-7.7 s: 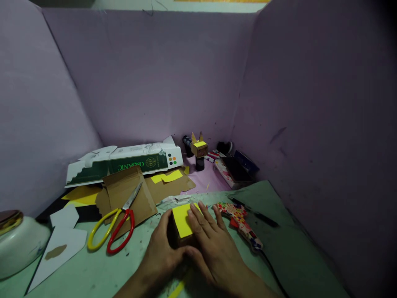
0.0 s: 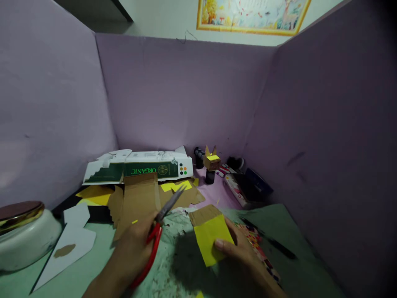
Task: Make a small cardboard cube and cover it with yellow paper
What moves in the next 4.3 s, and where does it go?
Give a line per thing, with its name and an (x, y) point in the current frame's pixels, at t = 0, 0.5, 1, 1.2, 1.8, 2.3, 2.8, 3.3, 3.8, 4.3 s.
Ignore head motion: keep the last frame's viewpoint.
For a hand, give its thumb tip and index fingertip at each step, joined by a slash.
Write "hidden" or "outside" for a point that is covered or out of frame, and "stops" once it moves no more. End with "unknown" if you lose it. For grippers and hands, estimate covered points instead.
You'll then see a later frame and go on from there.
cardboard cube with yellow paper: (211, 235) (206, 239) (206, 243) (206, 242) (203, 262) (193, 247) (202, 250) (201, 247) (198, 244) (167, 213)
red and yellow scissors: (153, 228) (138, 219) (135, 216) (133, 219) (129, 225) stops
yellow paper strip: (200, 295) (200, 295) (200, 295) (200, 295) (200, 295) (200, 295) (200, 295) (200, 295) (200, 295) outside
right hand: (217, 242)/(208, 211) (213, 248)/(207, 214) (214, 249)/(206, 216) (214, 246)/(206, 217) (214, 237)/(192, 230) outside/(203, 215) (212, 261)/(205, 210) (209, 266)/(205, 213) (209, 270)/(208, 210) outside

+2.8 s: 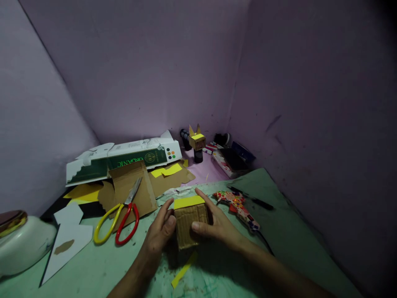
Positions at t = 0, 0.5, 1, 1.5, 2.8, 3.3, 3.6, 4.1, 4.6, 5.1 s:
cardboard cube with yellow paper: (190, 220) (189, 218) (186, 216) (153, 196) (164, 198) (167, 201) (161, 198) (188, 219) (199, 228) (184, 234)
left hand: (174, 212)/(174, 199) (187, 226)/(178, 199) (184, 225)/(172, 196) (153, 202)/(147, 189) (166, 204)/(155, 188) (169, 209)/(155, 190) (163, 204)/(150, 188) (187, 239)/(174, 200) (192, 260)/(177, 206) (188, 253)/(188, 207)
right hand: (195, 227)/(191, 187) (193, 231)/(192, 189) (194, 234)/(194, 186) (195, 267)/(190, 263) (201, 218)/(200, 215) (197, 230)/(197, 237) outside (224, 222)/(218, 219) (205, 227)/(199, 199) (165, 245)/(174, 203)

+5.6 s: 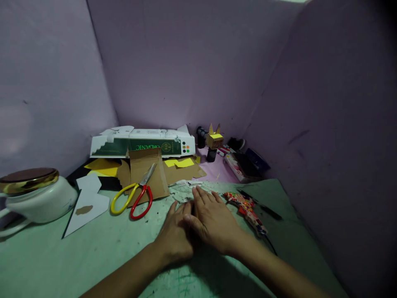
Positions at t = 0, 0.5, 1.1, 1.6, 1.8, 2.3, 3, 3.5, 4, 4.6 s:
cardboard cube with yellow paper: (195, 227) (200, 220) (202, 213) (206, 202) (206, 202) (200, 210) (199, 205) (200, 209) (198, 215) (198, 213)
right hand: (185, 214)/(192, 190) (194, 197)/(202, 186) (225, 213)/(201, 193) (202, 219)/(205, 187) (206, 219)/(207, 188) (210, 216)/(202, 195) (206, 217)/(204, 212) (209, 222)/(206, 225) (195, 230)/(195, 196) (200, 233)/(211, 194)

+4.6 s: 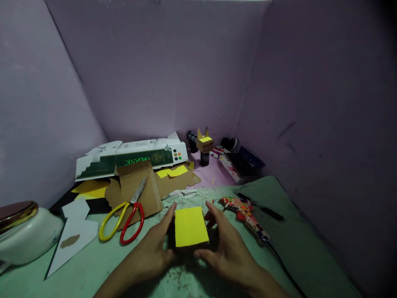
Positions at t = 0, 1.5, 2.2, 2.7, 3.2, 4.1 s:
cardboard cube with yellow paper: (191, 229) (190, 220) (201, 228) (189, 221) (184, 215) (198, 217)
left hand: (185, 249)/(180, 202) (184, 233)/(171, 205) (183, 235)/(185, 206) (189, 243)/(175, 201) (185, 231)/(171, 199) (197, 228)/(183, 198)
right hand: (195, 252)/(204, 204) (204, 224)/(198, 206) (216, 215)/(195, 221) (206, 231)/(198, 203) (204, 239)/(208, 198) (264, 221)/(263, 224)

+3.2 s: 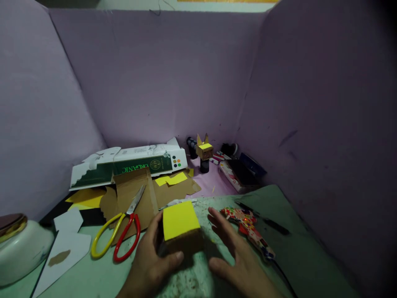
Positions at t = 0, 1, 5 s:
cardboard cube with yellow paper: (182, 228) (199, 227) (205, 237)
black smartphone: (241, 172) (241, 172) (303, 263)
left hand: (183, 247)/(169, 210) (196, 243)/(182, 208) (260, 244)/(265, 236)
right hand: (204, 258)/(208, 209) (268, 235)/(267, 238) (288, 289)/(319, 256)

